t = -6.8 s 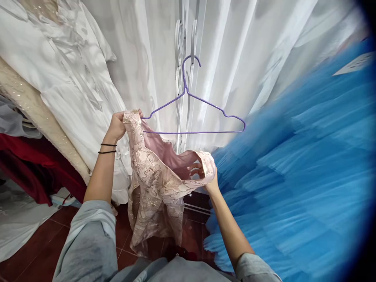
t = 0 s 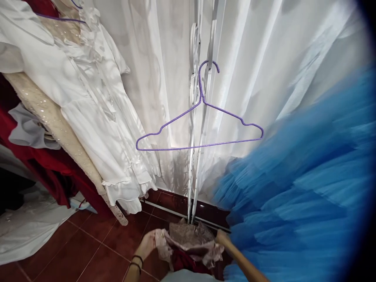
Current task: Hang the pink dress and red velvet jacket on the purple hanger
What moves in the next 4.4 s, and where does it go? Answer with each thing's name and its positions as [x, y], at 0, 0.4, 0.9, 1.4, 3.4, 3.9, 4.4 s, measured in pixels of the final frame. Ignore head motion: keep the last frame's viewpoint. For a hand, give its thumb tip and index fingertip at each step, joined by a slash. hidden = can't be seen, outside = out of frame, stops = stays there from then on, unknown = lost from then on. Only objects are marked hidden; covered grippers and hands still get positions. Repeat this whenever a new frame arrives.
pink floral dress: [189, 239] [174, 203] [190, 190] [214, 187] [197, 183] stops
red velvet jacket: [188, 261] [188, 261] [188, 261] [188, 261] [192, 256] [196, 229] [214, 233]
left hand: [163, 233]/[163, 231] [134, 163]/[129, 156] [160, 136]/[157, 131] [153, 128]/[154, 123] [187, 256]/[185, 257] [181, 225]/[181, 218] [185, 232]/[187, 225]
right hand: [204, 212]/[205, 214] [205, 171]/[198, 172] [237, 161]/[234, 159] [273, 135]/[275, 134] [204, 270]/[199, 240] [206, 225]/[201, 221] [229, 214]/[231, 208]

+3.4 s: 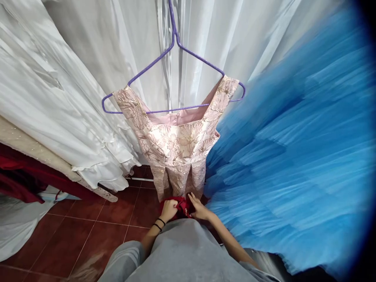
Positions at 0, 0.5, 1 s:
red velvet jacket: [179, 207] [184, 193] [192, 193]
left hand: [175, 208]/[174, 209] [167, 187]/[166, 181] [171, 191]/[173, 186]
right hand: [189, 213]/[184, 195] [189, 181]/[185, 180] [208, 168]/[209, 164]

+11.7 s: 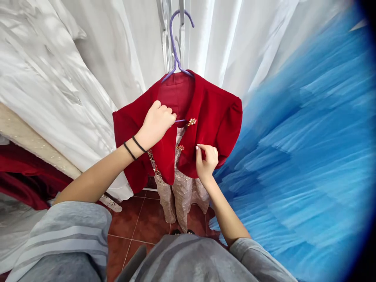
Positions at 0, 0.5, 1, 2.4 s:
left hand: [170, 116]/[173, 123] [176, 121]/[172, 127] [180, 123]/[186, 97] [156, 127]/[152, 127]
right hand: [193, 149]/[194, 145] [205, 153]/[203, 146] [158, 155]/[155, 144] [205, 179]/[206, 178]

